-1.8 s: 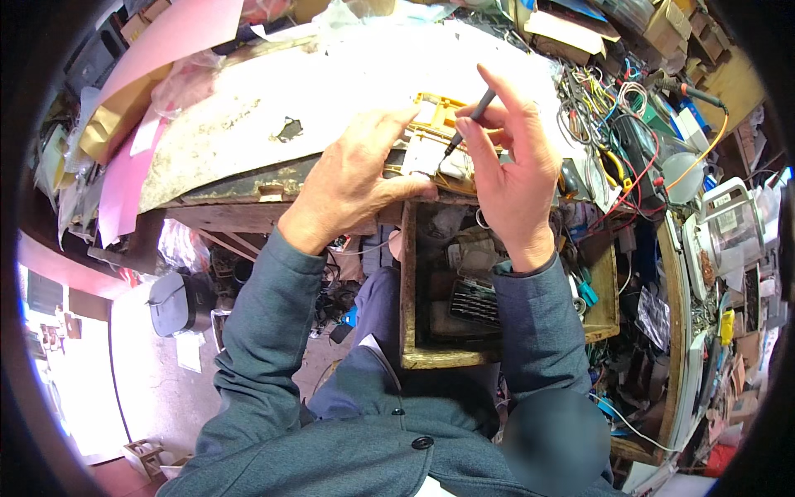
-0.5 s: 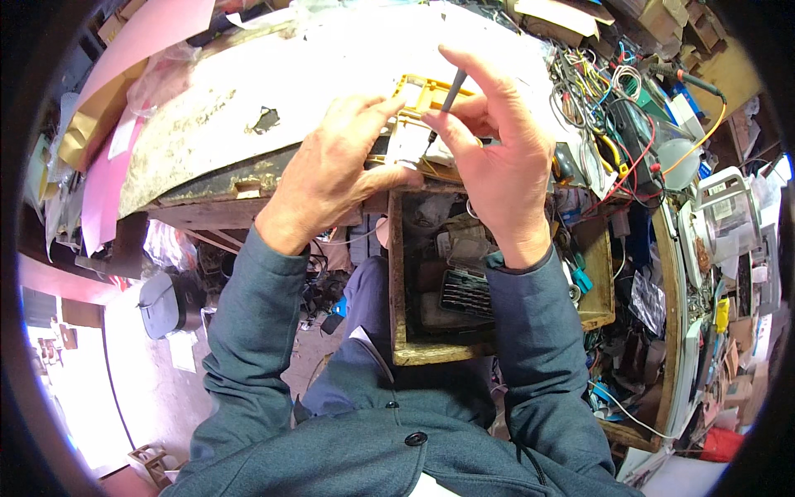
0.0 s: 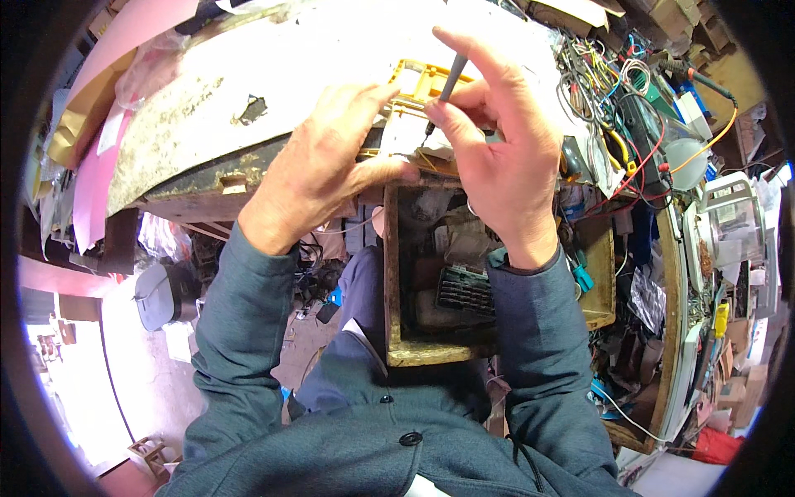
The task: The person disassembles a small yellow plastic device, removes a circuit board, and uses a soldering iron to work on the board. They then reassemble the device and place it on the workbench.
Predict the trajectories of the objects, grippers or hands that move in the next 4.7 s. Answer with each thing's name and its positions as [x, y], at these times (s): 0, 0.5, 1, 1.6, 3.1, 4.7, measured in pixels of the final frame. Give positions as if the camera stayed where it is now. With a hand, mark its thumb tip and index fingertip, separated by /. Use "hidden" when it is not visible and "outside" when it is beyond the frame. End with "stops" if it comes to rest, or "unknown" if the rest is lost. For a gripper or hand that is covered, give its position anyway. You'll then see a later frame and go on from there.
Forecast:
dark grey precision screwdriver: [445, 96] [441, 94] [449, 96] [444, 91] [450, 81] [470, 80]
yellow device casing with white insert: [412, 134] [408, 132] [406, 138] [404, 130] [404, 132] [443, 144]
left hand: [406, 178]/[395, 87] [407, 174]/[394, 82] [404, 177]/[403, 78] [408, 173]/[401, 79] [414, 166]/[408, 76] [399, 126]/[405, 108]
right hand: [434, 107]/[437, 34] [410, 110]/[431, 34] [443, 110]/[451, 39] [427, 108]/[444, 33] [429, 99]/[434, 28] [463, 84]/[485, 17]

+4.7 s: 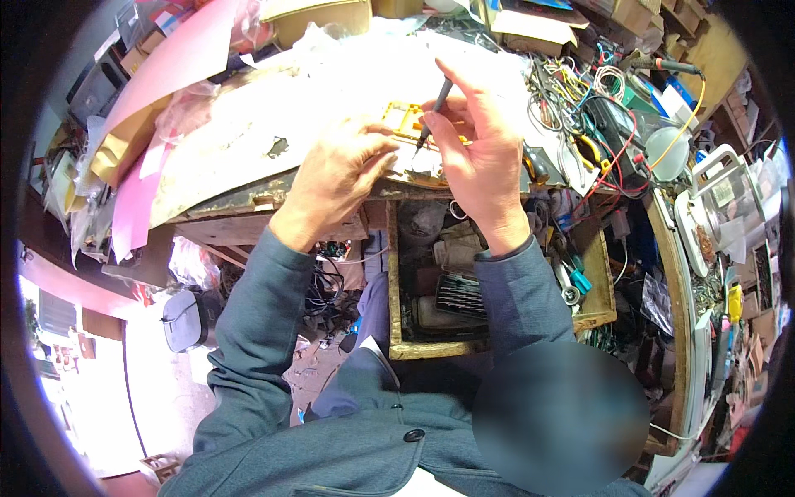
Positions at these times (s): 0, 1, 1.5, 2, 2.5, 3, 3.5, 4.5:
dark grey precision screwdriver: [435, 112] [452, 110] [450, 123] [445, 129] [443, 129] [447, 134] [440, 136] [452, 131]
yellow device casing with white insert: [419, 162] [419, 162] [411, 161] [408, 162] [405, 160] [401, 158] [396, 158] [392, 159]
left hand: [390, 156]/[395, 141] [345, 131]/[343, 126] [410, 169]/[396, 116] [420, 191]/[400, 118] [424, 191]/[399, 116] [421, 197]/[410, 114] stops
right hand: [432, 116]/[437, 61] [447, 113]/[457, 60] [445, 128]/[449, 70] [442, 129]/[443, 77] [431, 142]/[431, 90] [432, 141]/[433, 88] [427, 146]/[430, 86] [438, 146]/[450, 80]

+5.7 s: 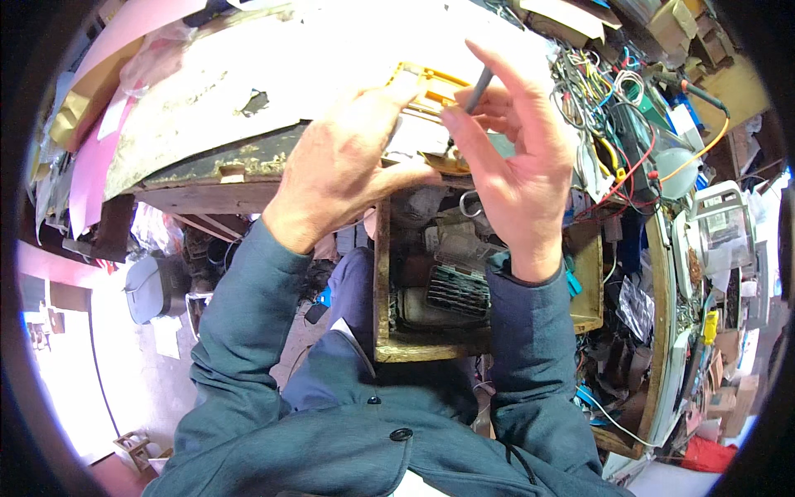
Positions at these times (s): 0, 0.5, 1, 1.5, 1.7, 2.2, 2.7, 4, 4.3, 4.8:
dark grey precision screwdriver: [472, 103] [482, 101] [488, 106] [480, 105] [487, 107] [529, 99] [503, 97] [482, 91] stops
yellow device casing with white insert: [420, 138] [431, 139] [472, 155] [472, 155] [472, 155] [472, 155] [472, 155] [433, 140] stops
left hand: [421, 172]/[419, 81] [424, 171]/[419, 82] [425, 144]/[437, 122] [435, 156]/[433, 140] [435, 154]/[434, 141] [436, 138]/[429, 129] [337, 87]/[333, 84] [428, 175]/[426, 88] [428, 178]/[429, 88] [426, 180]/[433, 83]
right hand: [459, 114]/[480, 48] [460, 109]/[489, 46] [468, 112]/[501, 47] [465, 112]/[491, 49] [479, 110]/[502, 46] [529, 97]/[577, 52] [498, 100]/[532, 51] [466, 96]/[494, 38] [454, 100]/[486, 35] [465, 104]/[490, 34]

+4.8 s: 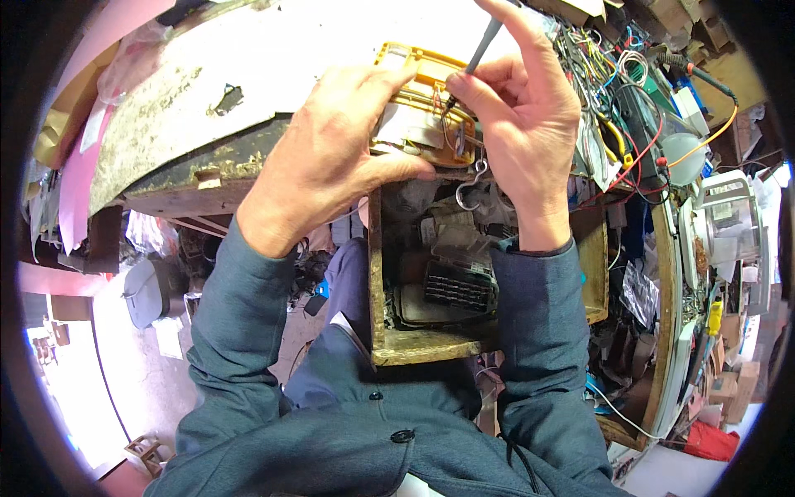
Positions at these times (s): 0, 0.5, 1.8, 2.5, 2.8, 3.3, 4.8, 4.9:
dark grey precision screwdriver: [471, 67] [498, 60] [471, 47] [501, 61] [539, 77] [590, 88] [570, 145] [572, 153]
left hand: [416, 170]/[418, 64] [415, 168]/[414, 64] [422, 170]/[419, 65] [420, 167]/[418, 66] [416, 133]/[409, 98] [422, 114]/[420, 102] [307, 71]/[304, 64] [321, 72]/[321, 60]
right hand: [456, 86]/[481, 7] [436, 78]/[474, 2] [456, 68]/[463, 3] [454, 71]/[471, 6] [462, 79]/[483, 8] [489, 77]/[522, 3] [561, 97]/[565, 86] [560, 96]/[565, 86]

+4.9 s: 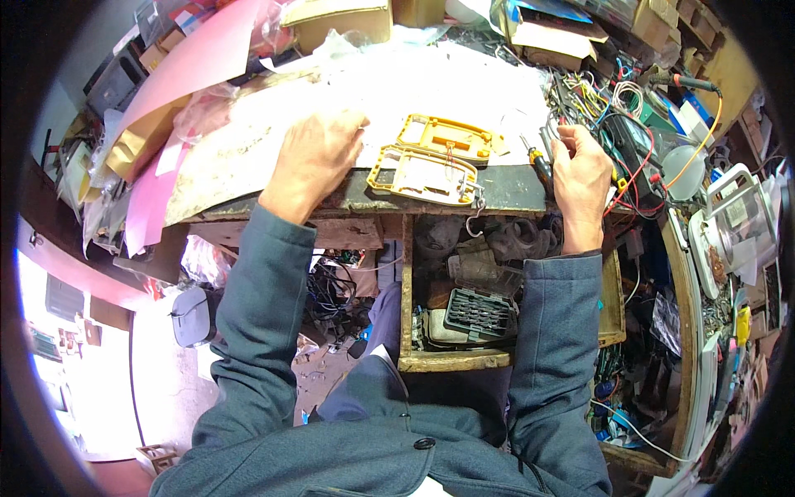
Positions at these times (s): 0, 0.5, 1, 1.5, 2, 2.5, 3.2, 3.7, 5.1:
yellow device casing with white insert: [424, 176] [429, 183] [428, 185] [436, 190] [434, 187] stops
left hand: [364, 137]/[363, 128] [413, 185]/[414, 159] [409, 196]/[427, 144] [412, 196]/[428, 147] [410, 195]/[420, 149] [413, 193]/[417, 152] [417, 205]/[418, 158] [413, 193]/[415, 174] [414, 199]/[418, 180]
right hand: [557, 140]/[561, 130] [443, 191]/[441, 167] [447, 189]/[433, 154] [447, 190]/[433, 151] [439, 187]/[434, 152] [438, 183]/[436, 153] [440, 185]/[441, 170] [439, 180]/[433, 154] [442, 186]/[441, 129]

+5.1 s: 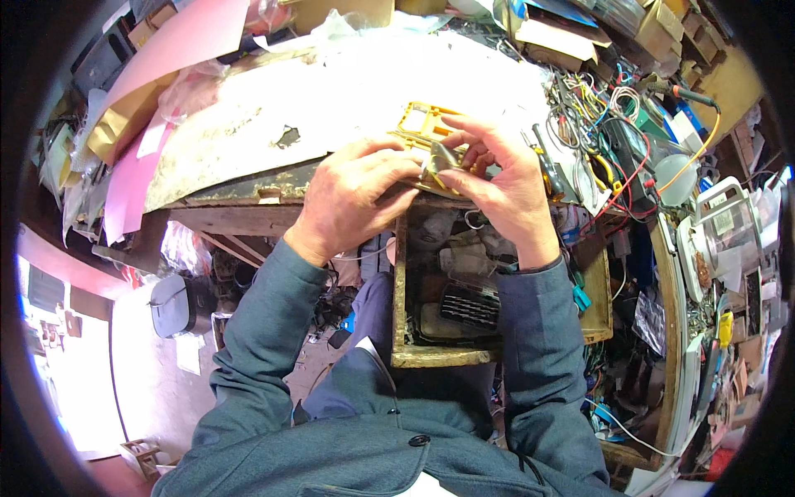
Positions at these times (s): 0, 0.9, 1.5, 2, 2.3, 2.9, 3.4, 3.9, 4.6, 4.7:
yellow device casing with white insert: [427, 174] [426, 162] [422, 172] [423, 176] [421, 176] [434, 190] stops
small green circuit board: [445, 155] [446, 172] stops
left hand: [411, 190]/[417, 171] [430, 201]/[442, 185] [426, 179]/[429, 141] [435, 192]/[437, 115] [437, 188]/[437, 111] [433, 174]/[440, 125] [439, 153]/[441, 147] [445, 154]/[444, 144] [438, 151]/[444, 143] [435, 148]/[442, 137]
right hand: [441, 178]/[444, 120] [462, 164]/[455, 151] [467, 169]/[459, 140] [469, 168]/[464, 145] [469, 169]/[465, 153] [465, 164]/[463, 154] [460, 163]/[459, 147] stops

